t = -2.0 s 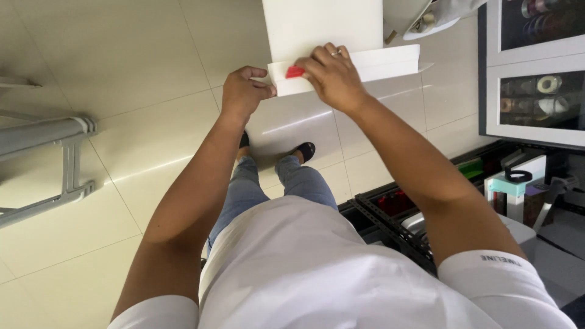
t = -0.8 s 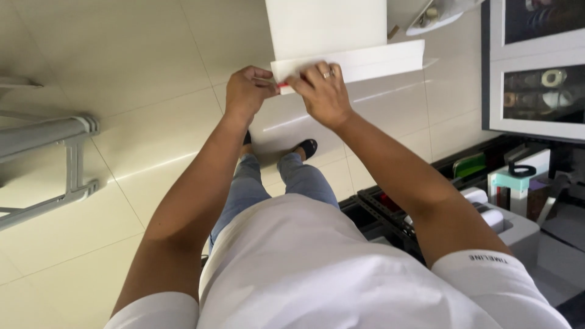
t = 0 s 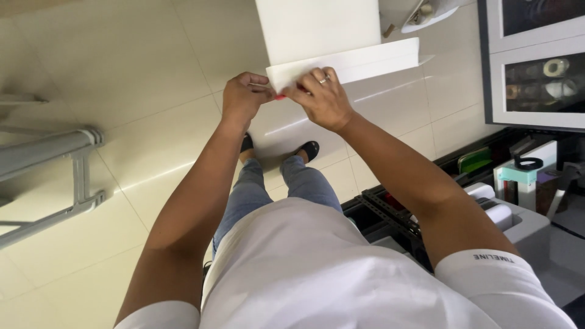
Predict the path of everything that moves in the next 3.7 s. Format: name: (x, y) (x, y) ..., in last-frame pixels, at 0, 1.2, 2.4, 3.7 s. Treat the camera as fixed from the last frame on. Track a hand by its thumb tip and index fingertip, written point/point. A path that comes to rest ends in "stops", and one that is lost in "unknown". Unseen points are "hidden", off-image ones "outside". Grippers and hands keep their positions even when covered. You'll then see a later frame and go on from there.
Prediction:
small red squeegee: (282, 95) (365, 65) (361, 63) (351, 68)
right hand: (302, 85)/(284, 89) (368, 80)/(378, 60) (367, 87)/(374, 60) (353, 91)/(359, 71)

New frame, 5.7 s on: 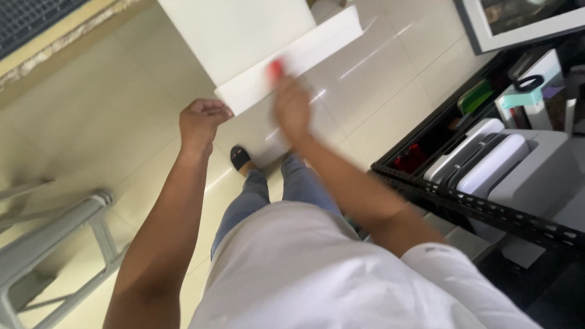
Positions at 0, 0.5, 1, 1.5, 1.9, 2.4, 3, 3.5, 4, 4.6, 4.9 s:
small red squeegee: (276, 69) (238, 99) (264, 78) (321, 51) (312, 49) (245, 102) (228, 99) (238, 110) (246, 84) (243, 73) (318, 45)
right hand: (301, 79)/(294, 65) (266, 112)/(259, 88) (281, 95)/(277, 73) (314, 71)/(319, 49) (310, 65)/(313, 42) (260, 90)/(249, 94) (238, 97)/(234, 95) (256, 93)/(241, 100) (278, 76)/(252, 78) (262, 80)/(241, 60) (321, 67)/(324, 47)

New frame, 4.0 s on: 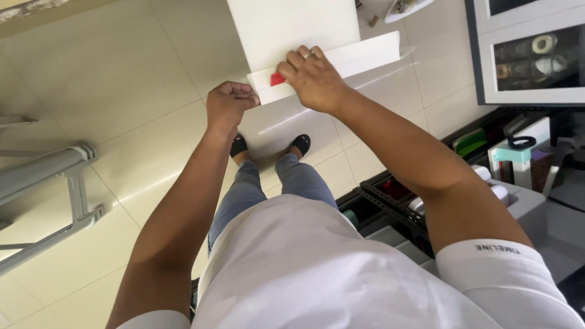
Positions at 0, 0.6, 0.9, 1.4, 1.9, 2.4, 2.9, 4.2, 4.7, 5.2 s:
small red squeegee: (278, 79) (280, 68) (355, 61) (298, 76) (277, 86) (359, 66) (355, 60) (426, 44) (358, 69) (349, 65)
long white strip with clear film: (327, 67) (329, 68) (327, 66) (324, 68) (327, 61) (325, 69) (331, 62) (329, 68) (293, 79) (291, 80)
left hand: (258, 101)/(251, 92) (258, 100)/(251, 92) (260, 102)/(253, 93) (260, 101)/(252, 92) (259, 101)/(251, 91) (258, 100)/(250, 91) (259, 100)/(252, 90) (254, 97)/(247, 88) (305, 95)/(311, 75) (295, 97)/(295, 59)
right hand: (312, 80)/(285, 75) (297, 80)/(282, 55) (352, 83)/(360, 65) (321, 94)/(321, 74) (300, 101)/(301, 79) (356, 74)/(369, 68) (352, 84)/(362, 60) (419, 52)/(438, 34) (357, 76)/(372, 57) (349, 86)/(350, 64)

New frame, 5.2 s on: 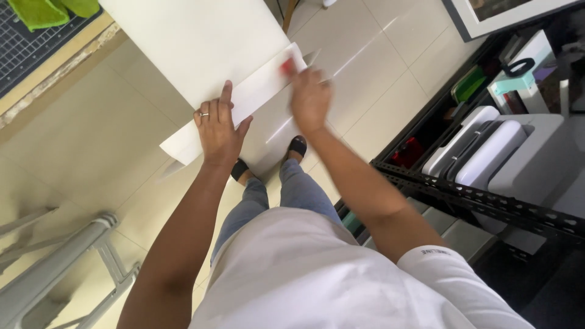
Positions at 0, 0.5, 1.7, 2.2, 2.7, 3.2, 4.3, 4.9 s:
small red squeegee: (288, 67) (289, 67) (244, 102) (273, 79) (324, 71) (314, 60) (300, 52) (270, 77)
left hand: (249, 115)/(229, 84) (250, 115)/(227, 81) (242, 119)/(219, 85) (242, 119)/(223, 85) (279, 78)/(304, 60) (301, 82)/(304, 64) (278, 97)/(265, 87) (279, 98)/(232, 81)
right hand: (297, 85)/(288, 65) (292, 88)/(287, 68) (267, 108)/(257, 90) (292, 97)/(275, 67) (329, 80)/(314, 54) (328, 51)/(315, 53) (311, 46)/(304, 48) (280, 72)/(272, 72)

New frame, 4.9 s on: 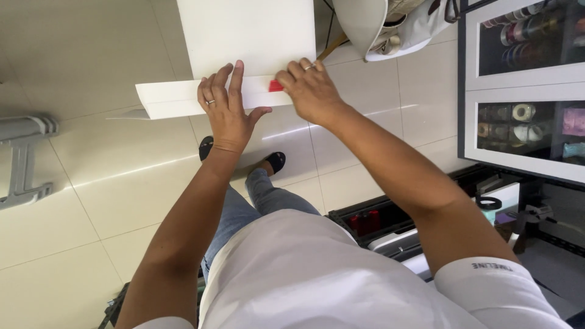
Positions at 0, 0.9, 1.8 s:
small red squeegee: (277, 86) (292, 94) (243, 17)
left hand: (275, 110)/(237, 68) (219, 113)/(193, 66) (185, 111)/(178, 93)
right hand: (288, 87)/(282, 84) (289, 104)/(292, 82) (257, 20)/outside

